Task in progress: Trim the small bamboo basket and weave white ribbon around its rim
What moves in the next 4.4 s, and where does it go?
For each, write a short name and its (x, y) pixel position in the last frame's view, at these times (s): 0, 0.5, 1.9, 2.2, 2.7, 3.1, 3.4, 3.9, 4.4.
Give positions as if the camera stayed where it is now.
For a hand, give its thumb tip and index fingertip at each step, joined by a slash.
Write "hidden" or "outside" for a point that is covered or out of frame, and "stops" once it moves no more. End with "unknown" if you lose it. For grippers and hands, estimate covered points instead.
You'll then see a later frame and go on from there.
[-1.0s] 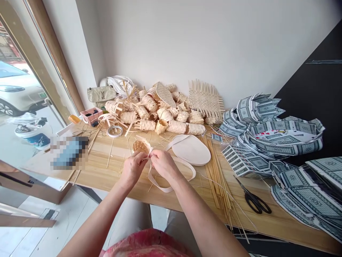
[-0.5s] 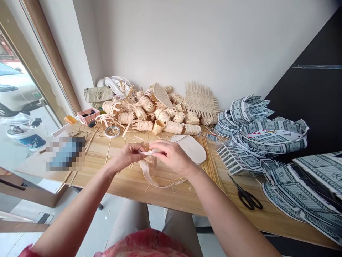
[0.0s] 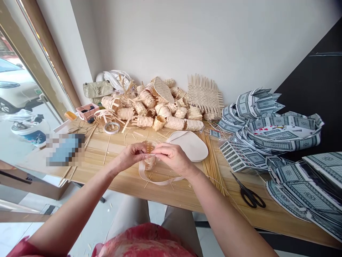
left hand: (151, 156)/(146, 159) (148, 157)/(148, 158) (145, 148)/(146, 147) (145, 144)/(145, 147) (145, 143)/(145, 147) (144, 147)/(147, 148) (144, 146)/(147, 147) (146, 145)/(146, 143) (146, 146)/(146, 147)
right hand: (156, 153)/(150, 156) (152, 156)/(150, 157) (149, 144)/(146, 147) (149, 141)/(146, 144) (149, 146)/(146, 143) (151, 147)/(147, 143) (151, 146)/(148, 141) (155, 143)/(148, 145) (157, 144)/(150, 147)

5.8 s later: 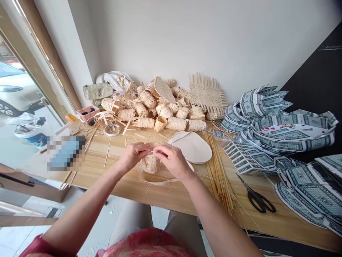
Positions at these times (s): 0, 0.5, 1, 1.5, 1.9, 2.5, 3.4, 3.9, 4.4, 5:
small woven bamboo basket: (151, 161) (151, 156) (152, 156) (150, 155) (150, 154) (151, 155) (152, 154) (153, 153) (151, 146) (148, 146)
flat white ribbon strip: (162, 183) (161, 183) (162, 182) (162, 183) (162, 182) (163, 182) (164, 181) (166, 181) (178, 179) (181, 180)
left hand: (151, 151)/(152, 154) (149, 158)/(152, 160) (146, 169)/(154, 167) (148, 169)/(154, 164) (149, 167)/(155, 163) (150, 161)/(154, 161) (153, 157)/(153, 160) (153, 158)/(154, 160) (148, 152)/(148, 153) (141, 152)/(139, 151)
right hand: (155, 151)/(153, 154) (156, 158)/(155, 160) (160, 164)/(154, 161) (158, 161)/(153, 161) (159, 158)/(154, 158) (155, 159)/(156, 163) (157, 156)/(157, 161) (156, 154)/(159, 160) (195, 160)/(191, 162) (197, 168)/(195, 168)

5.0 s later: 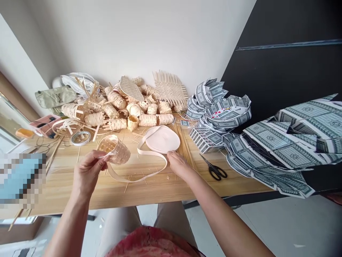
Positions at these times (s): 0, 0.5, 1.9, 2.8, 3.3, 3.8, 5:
small woven bamboo basket: (115, 150) (117, 153) (130, 163) (126, 154) (126, 153) (121, 148) (128, 152)
flat white ribbon strip: (151, 175) (152, 178) (132, 185) (129, 185) (128, 186) (131, 182) (147, 158)
thin pale binding strand: (191, 166) (182, 159) (158, 210) (131, 162) (130, 159) (133, 159) (140, 169)
left hand: (108, 158)/(106, 157) (109, 157)/(109, 160) (131, 166)/(130, 165) (123, 158)/(122, 160) (123, 157)/(122, 159) (124, 158)/(126, 159) (130, 166)/(134, 165)
right hand: (169, 159)/(167, 160) (187, 159)/(186, 164) (136, 161)/(136, 169) (137, 165)/(127, 163) (138, 164)/(127, 159) (140, 165)/(130, 163) (138, 166)/(138, 177)

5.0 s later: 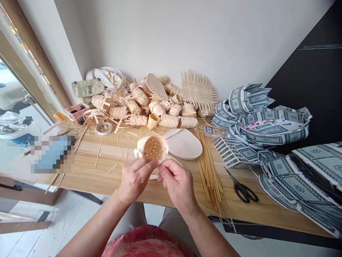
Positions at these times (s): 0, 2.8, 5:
small woven bamboo basket: (153, 148) (149, 151) (111, 154)
flat white ribbon strip: (172, 159) (175, 184) (161, 182)
thin pale binding strand: (159, 168) (197, 179) (205, 185)
left hand: (153, 164)/(157, 164) (146, 152)/(142, 152) (103, 148)/(103, 149)
right hand: (161, 165)/(159, 176) (214, 156)/(216, 157) unknown

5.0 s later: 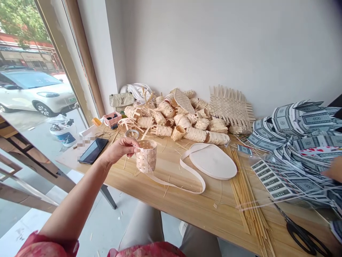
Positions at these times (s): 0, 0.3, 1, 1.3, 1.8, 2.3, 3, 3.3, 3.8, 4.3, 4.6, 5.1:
small woven bamboo basket: (146, 156) (156, 157) (178, 167) (178, 169) (177, 168) (177, 169) (185, 159) (182, 159) (183, 160) (183, 160) (184, 164) (184, 165)
flat white ribbon strip: (195, 192) (198, 193) (208, 193) (206, 193) (205, 192) (205, 193) (200, 192) (199, 192) (200, 192) (199, 192) (197, 192) (194, 192)
thin pale binding strand: (251, 206) (238, 207) (237, 195) (236, 183) (232, 182) (233, 183) (189, 182) (186, 182) (186, 181) (186, 182) (186, 183) (187, 180)
left hand: (141, 151)/(138, 151) (150, 151)/(147, 151) (178, 163)/(171, 160) (179, 164)/(172, 162) (178, 164)/(171, 162) (179, 165)/(171, 163) (176, 172)/(183, 176) (175, 173)/(183, 177) (177, 174)/(180, 175) (179, 175)/(185, 176) (183, 178)/(186, 180) (182, 172)/(181, 176)

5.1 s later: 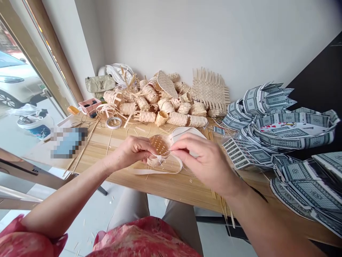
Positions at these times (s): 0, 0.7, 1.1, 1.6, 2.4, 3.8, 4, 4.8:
small woven bamboo basket: (159, 148) (157, 155) (160, 148) (160, 146) (167, 154) (159, 135) (159, 129) (159, 128)
flat white ribbon strip: (168, 172) (152, 173) (158, 172) (169, 172) (163, 173) (167, 171) (169, 171) (171, 170)
thin pale binding strand: (162, 162) (161, 154) (163, 160) (165, 165) (187, 172) (171, 148) (173, 148) (173, 144)
left hand: (158, 155)/(158, 159) (161, 156)/(156, 153) (159, 155)/(160, 159) (151, 158)/(159, 162) (164, 164)/(165, 170) (156, 141)/(160, 145) (155, 138)/(160, 141) (159, 141)/(165, 141)
right hand: (174, 148)/(170, 154) (166, 150)/(164, 158) (170, 153)/(165, 159) (176, 149)/(170, 160) (170, 155)/(169, 162) (181, 147)/(174, 154) (178, 149)/(175, 151) (175, 141)/(172, 148)

